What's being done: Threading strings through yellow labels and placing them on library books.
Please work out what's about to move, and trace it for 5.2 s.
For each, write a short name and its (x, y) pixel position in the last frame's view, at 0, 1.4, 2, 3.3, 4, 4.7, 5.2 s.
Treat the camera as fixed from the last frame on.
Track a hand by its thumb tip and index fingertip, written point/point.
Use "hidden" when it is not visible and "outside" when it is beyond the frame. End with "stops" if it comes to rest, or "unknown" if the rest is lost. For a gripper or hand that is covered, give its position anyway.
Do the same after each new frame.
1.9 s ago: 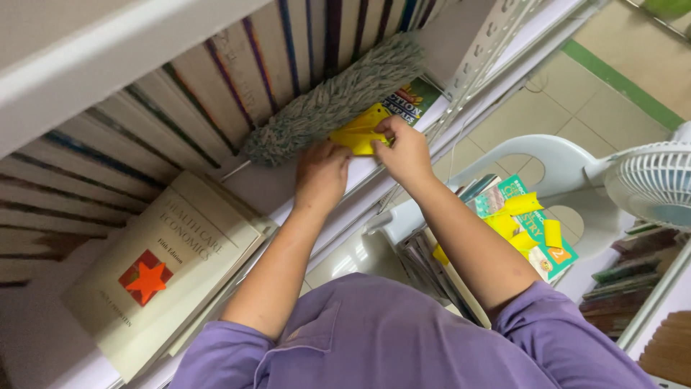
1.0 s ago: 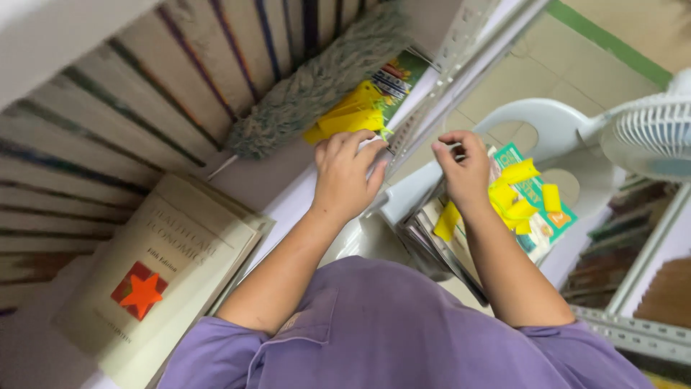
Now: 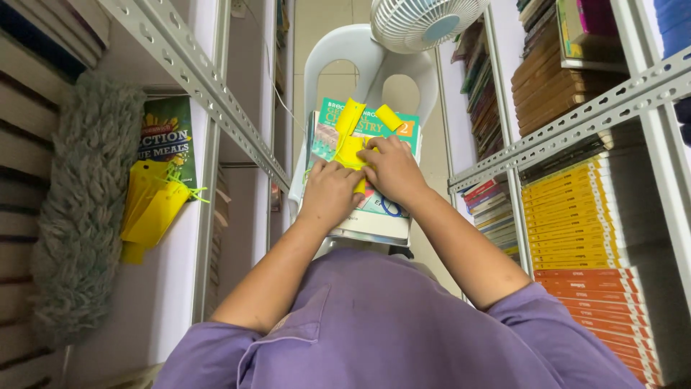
yellow paper label: (350, 155) (341, 152) (339, 171) (341, 179) (356, 179) (375, 178) (361, 173)
thin green string: hidden hidden (320, 155) (361, 157) (373, 155) (396, 166) (399, 156)
left hand: (361, 197)/(359, 178) (321, 150)/(320, 145) (325, 176)/(306, 148) (332, 170)/(329, 166) (354, 164)/(356, 165) (367, 169)/(364, 166) (357, 160)/(362, 159)
right hand: (366, 172)/(361, 156) (376, 160)/(378, 152) (379, 159)/(381, 146) (374, 160)/(375, 151) (382, 152)/(386, 148) (398, 154)/(404, 147) (412, 133)/(412, 129)

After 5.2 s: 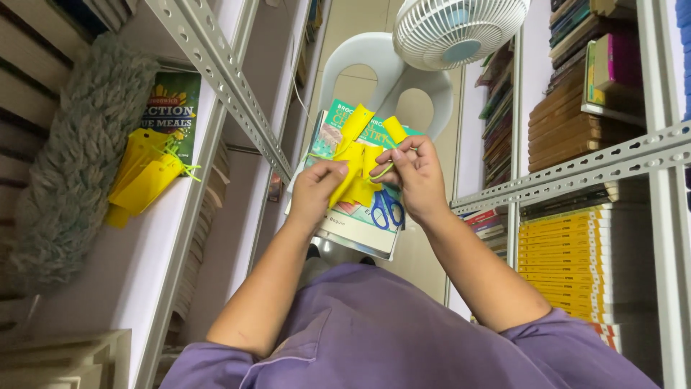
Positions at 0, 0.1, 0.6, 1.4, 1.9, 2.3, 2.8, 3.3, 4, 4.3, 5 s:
yellow paper label: (345, 182) (354, 184) (343, 185) (350, 179) (348, 185) (347, 193) (345, 182) (343, 183) (343, 187) (345, 185) (361, 202)
thin green string: (381, 172) (381, 171) (355, 154) (354, 163) (358, 163) (355, 170) (352, 167) (351, 159) (349, 163) (358, 165) (352, 172)
left hand: (342, 169)/(347, 169) (353, 172)/(359, 169) (338, 152)/(335, 149) (346, 157)/(341, 157) (351, 160)/(363, 151) (346, 171)/(349, 166) (343, 169)/(338, 162) (337, 156)/(333, 172) (344, 158)/(351, 169) (352, 169)/(359, 167) (350, 177)/(350, 175)
right hand: (398, 151)/(399, 147) (399, 149)/(401, 146) (377, 157)/(380, 152) (365, 163)/(368, 158) (366, 171)/(366, 166) (361, 175)/(365, 168) (367, 170)/(369, 167) (382, 169)/(366, 159) (360, 171)/(354, 164) (366, 166)/(368, 149) (361, 174)/(363, 163)

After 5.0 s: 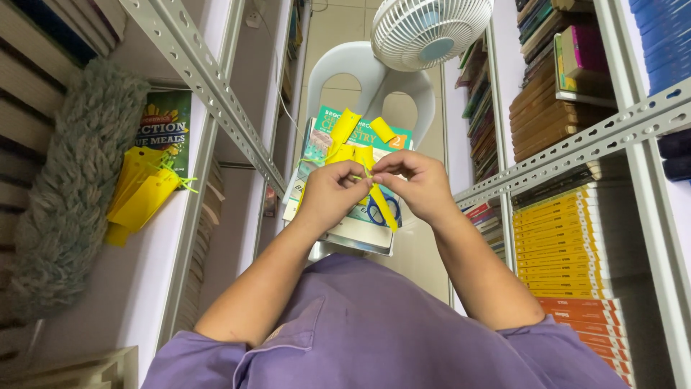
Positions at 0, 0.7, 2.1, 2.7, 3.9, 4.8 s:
yellow paper label: (382, 206) (364, 198) (371, 195) (370, 205) (357, 198) (376, 199)
left hand: (369, 182)/(368, 180) (364, 188)/(357, 187) (364, 181)/(370, 178) (362, 176)/(365, 173) (354, 175)/(358, 187) (371, 190)/(369, 182)
right hand: (379, 178)/(380, 167) (371, 184)/(365, 174) (377, 179)/(373, 174) (378, 177)/(376, 169) (373, 202)/(365, 180) (382, 187)/(380, 175)

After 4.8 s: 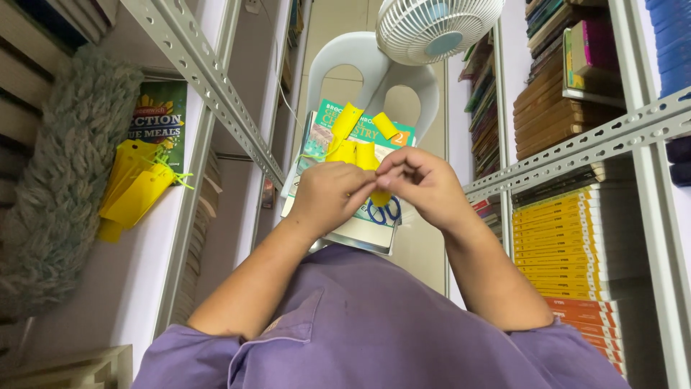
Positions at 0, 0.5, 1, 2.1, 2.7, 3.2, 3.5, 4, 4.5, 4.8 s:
yellow paper label: (379, 196) (366, 191) (362, 205) (367, 183) (339, 163) (231, 166) (203, 170) (163, 141) (172, 134) (177, 131)
left hand: (375, 186)/(372, 178) (367, 182)/(363, 178) (369, 181)/(365, 175) (354, 173)/(358, 175) (355, 183)/(354, 172) (267, 187)/(268, 196) (240, 183)/(221, 182) (211, 164)/(190, 153) (229, 158)/(203, 139) (230, 160)/(208, 144)
right hand: (385, 184)/(384, 172) (380, 180)/(381, 170) (379, 177)/(381, 172) (399, 162)/(396, 158) (343, 187)/(357, 139) (308, 162)/(286, 169) (260, 165)/(252, 160) (219, 126)/(207, 116) (218, 123)/(207, 107) (219, 124)/(213, 99)

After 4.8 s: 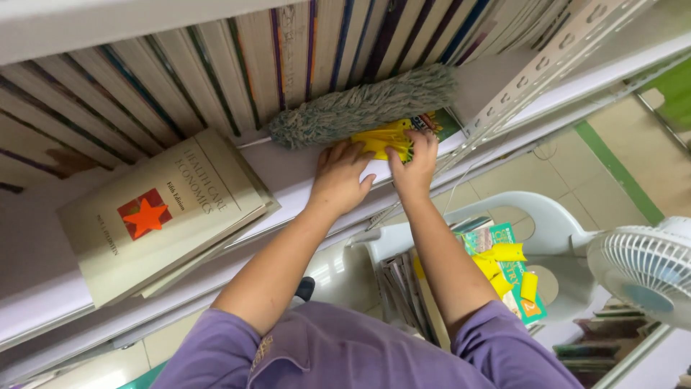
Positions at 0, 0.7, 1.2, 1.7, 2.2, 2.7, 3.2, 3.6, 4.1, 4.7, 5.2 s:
yellow paper label: (382, 145) (378, 139) (376, 132) (351, 150) stops
yellow paper label: (419, 266) (419, 266) (419, 266) (419, 266) (419, 266) (424, 264) (437, 273) (449, 289) (448, 280) (453, 277) (461, 279)
thin green string: hidden hidden hidden hidden hidden hidden (460, 282) (462, 279) (493, 282) (466, 279) (455, 270)
left hand: (373, 178)/(370, 153) (367, 172)/(364, 145) (363, 171)/(360, 143) (386, 199)/(396, 175) (414, 257)/(423, 236) (417, 249)/(418, 237) (428, 259)/(429, 249) (446, 280)/(446, 272) (435, 266)/(436, 256) (447, 261)/(448, 249) (453, 266)/(452, 254)
right hand: (390, 149)/(408, 133) (381, 144)/(395, 133) (377, 144)/(392, 131) (424, 207)/(434, 201) (463, 282)/(469, 278) (474, 293)/(473, 273) (461, 286)/(471, 287) (465, 283)/(472, 279) (505, 290)/(511, 288) (477, 291)/(481, 285) (455, 278)/(470, 276)

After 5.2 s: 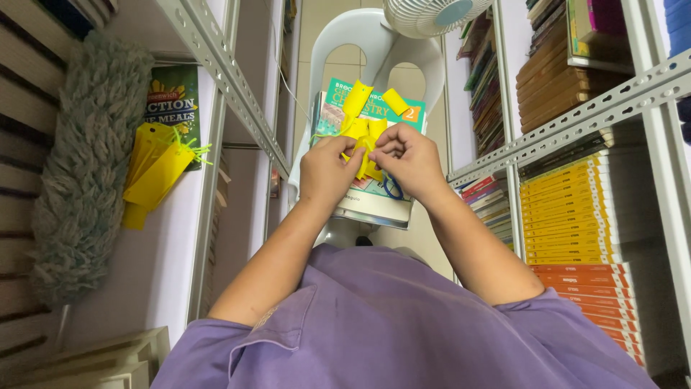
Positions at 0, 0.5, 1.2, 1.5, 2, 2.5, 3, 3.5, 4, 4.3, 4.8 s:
yellow paper label: (362, 158) (365, 160) (365, 164) (372, 169) (370, 165) (370, 164) (371, 165) (369, 162) (369, 161) (372, 158) (370, 169)
thin green string: (368, 151) (366, 149) (373, 152) (374, 151) (375, 149) (370, 143) (367, 147) (373, 137) (375, 136) (373, 137) (376, 143)
left hand: (362, 151)/(352, 144) (363, 151)/(357, 146) (371, 164)/(370, 149) (370, 149)/(373, 152) (356, 141)/(354, 146) (356, 134)/(366, 138) (353, 142)/(357, 155) (352, 144)/(347, 137) (350, 139)/(348, 138) (358, 136)/(366, 138) (375, 148)/(375, 143)
right hand: (374, 156)/(381, 144) (375, 151)/(385, 140) (381, 147)/(380, 139) (379, 154)/(380, 146) (385, 151)/(386, 148) (391, 149)/(385, 141) (393, 148)/(383, 139) (403, 139)/(403, 131) (402, 141)/(406, 135) (383, 147)/(385, 137) (382, 138)/(383, 133)

